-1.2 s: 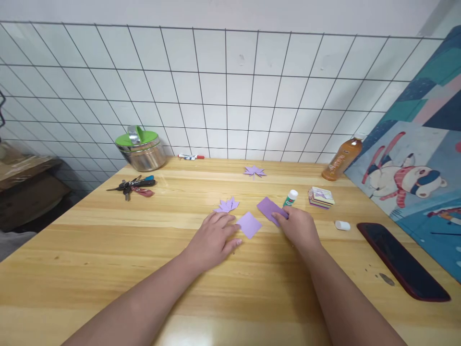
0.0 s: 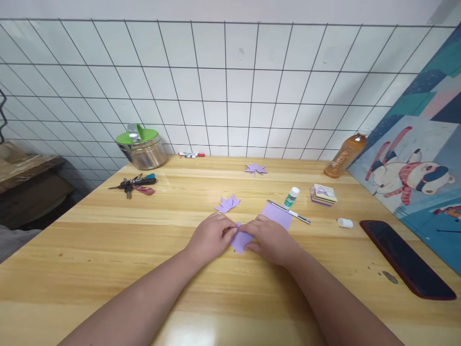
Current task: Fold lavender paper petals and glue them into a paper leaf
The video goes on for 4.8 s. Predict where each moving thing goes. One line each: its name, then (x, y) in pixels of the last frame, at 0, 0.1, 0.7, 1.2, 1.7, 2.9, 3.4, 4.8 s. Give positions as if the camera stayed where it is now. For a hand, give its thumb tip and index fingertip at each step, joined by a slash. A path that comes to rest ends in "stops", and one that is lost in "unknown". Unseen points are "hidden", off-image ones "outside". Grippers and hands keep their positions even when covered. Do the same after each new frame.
small lavender paper square: (240, 240) (238, 238) (237, 232) (240, 230) (243, 228) (244, 228) (245, 231) (243, 220)
left hand: (235, 229)/(237, 232) (235, 226)/(236, 230) (238, 225)/(243, 231) (241, 227)/(237, 234) (244, 230)/(246, 241) (245, 234)/(241, 246) (244, 236)/(237, 250) (237, 225)/(232, 239)
right hand: (247, 246)/(241, 235) (246, 242)/(242, 239) (253, 236)/(238, 232) (246, 239)/(240, 239) (248, 226)/(248, 228) (248, 224)/(250, 225) (246, 225)/(245, 226) (256, 217)/(256, 221)

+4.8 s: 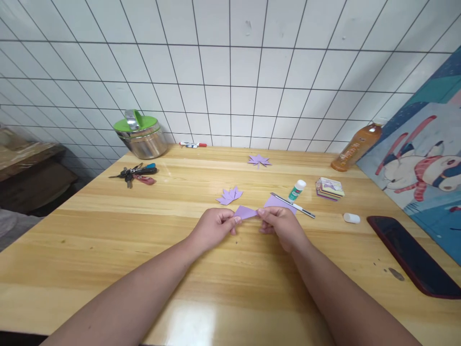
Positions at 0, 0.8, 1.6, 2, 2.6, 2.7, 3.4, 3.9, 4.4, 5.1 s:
small lavender paper square: (246, 212) (250, 212) (248, 213) (247, 215) (242, 227) (246, 226) (243, 216) (243, 214) (247, 213) (249, 213)
left hand: (239, 217)/(233, 231) (243, 221)/(243, 228) (241, 220)/(240, 230) (242, 216)/(243, 229) (242, 219)/(247, 219) (244, 224)/(248, 219) (243, 223)/(247, 224) (244, 223)/(247, 226) stops
right hand: (260, 209)/(258, 214) (250, 216)/(253, 220) (251, 217)/(252, 217) (253, 222)/(250, 221) (251, 230)/(244, 231) (251, 228)/(244, 230) (245, 229)/(244, 226) (248, 224)/(250, 224) (251, 217)/(256, 222) (253, 217)/(258, 222)

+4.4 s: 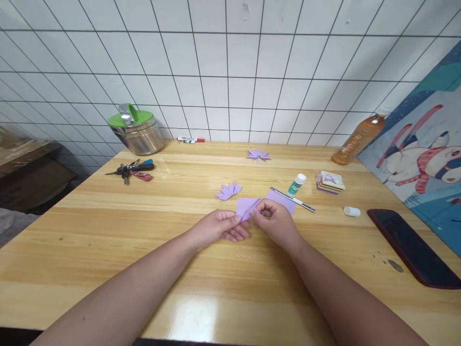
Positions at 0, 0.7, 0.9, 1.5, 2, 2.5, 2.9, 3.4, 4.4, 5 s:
small lavender paper square: (246, 208) (248, 208) (247, 208) (247, 208) (244, 208) (245, 209) (245, 205) (243, 205) (247, 217) (247, 226)
left hand: (244, 217)/(247, 226) (243, 213)/(246, 224) (239, 206)/(245, 222) (247, 216)/(248, 224) (248, 221)/(247, 225) (247, 219)/(247, 225) (245, 215)/(245, 221) (242, 215)/(242, 220) (242, 221)/(241, 227) (240, 212)/(241, 216)
right hand: (250, 212)/(256, 216) (252, 212)/(258, 216) (252, 211)/(258, 216) (252, 212)/(257, 216) (250, 211)/(252, 216) (250, 211)/(253, 214) (242, 216)/(243, 210) (261, 200)/(266, 207) (250, 217)/(250, 215) (246, 227)/(248, 227)

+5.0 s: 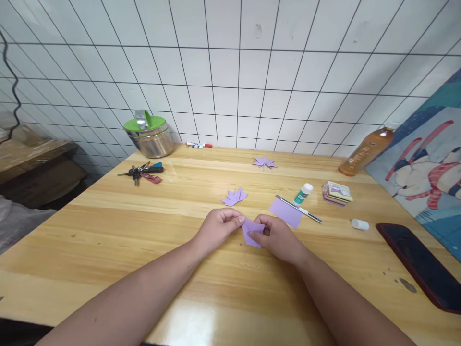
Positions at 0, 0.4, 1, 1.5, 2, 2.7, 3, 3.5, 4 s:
left hand: (246, 219)/(247, 223) (241, 208)/(246, 215) (246, 217)/(244, 220) (246, 215)/(246, 221) (242, 211)/(245, 218) (246, 215)/(243, 223) (244, 216)/(243, 223) (243, 222)/(244, 224) (243, 217)/(244, 228)
right hand: (251, 234)/(254, 234) (250, 235)/(254, 233) (251, 225)/(251, 217) (256, 219)/(247, 213) (258, 224)/(243, 218) (256, 226)/(240, 222) stops

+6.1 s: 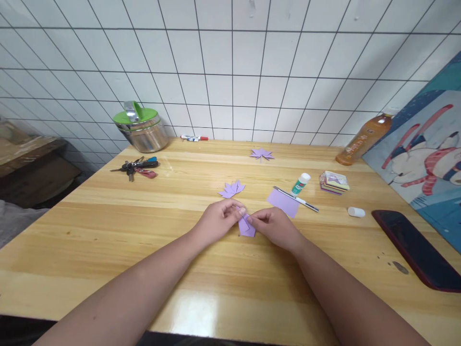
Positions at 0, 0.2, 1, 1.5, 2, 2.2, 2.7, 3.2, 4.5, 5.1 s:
small lavender paper square: (246, 226) (243, 224) (240, 235) (240, 233) (243, 223) (246, 212) (242, 243) (259, 230) stops
left hand: (244, 210)/(244, 216) (248, 212)/(247, 221) (252, 222)/(246, 235) (251, 236)/(247, 241) (254, 237)/(250, 239) (251, 224)/(250, 228) (248, 223)/(246, 220) (247, 240)/(256, 236) (257, 266)/(256, 232) (258, 268)/(253, 231)
right hand: (248, 218)/(254, 234) (246, 216)/(249, 231) (247, 218)/(246, 217) (251, 217)/(250, 220) (256, 210)/(256, 214) (261, 202)/(262, 206) (250, 227)/(250, 231) (258, 219)/(252, 218) (261, 222)/(255, 227) (261, 226)/(256, 232)

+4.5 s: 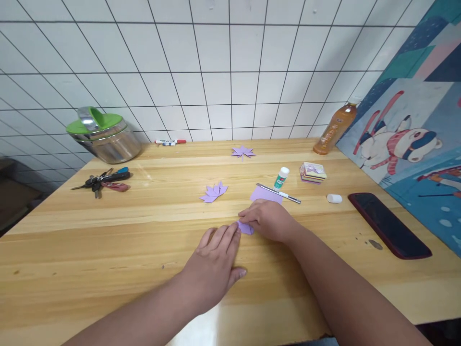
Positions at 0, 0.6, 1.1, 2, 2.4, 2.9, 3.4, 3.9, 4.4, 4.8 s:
small lavender paper square: (246, 228) (244, 229) (246, 230) (249, 231) (248, 232) (243, 231) (240, 229) (240, 232) (237, 226) (236, 231)
left hand: (246, 268)/(243, 233) (248, 270)/(240, 233) (249, 266)/(243, 232) (250, 264)/(244, 228) (249, 263)/(246, 228) (240, 228)/(236, 220) (238, 236)/(235, 226) (237, 237)/(237, 229) (235, 225)/(237, 228) (233, 221)/(232, 224)
right hand: (247, 223)/(241, 228) (247, 226)/(242, 233) (248, 226)/(244, 234) (268, 229)/(258, 226) (251, 220)/(252, 220) (250, 221)/(247, 222) (248, 222)/(247, 222) (247, 222)/(246, 221) (246, 221)/(241, 223) (241, 223)/(241, 228)

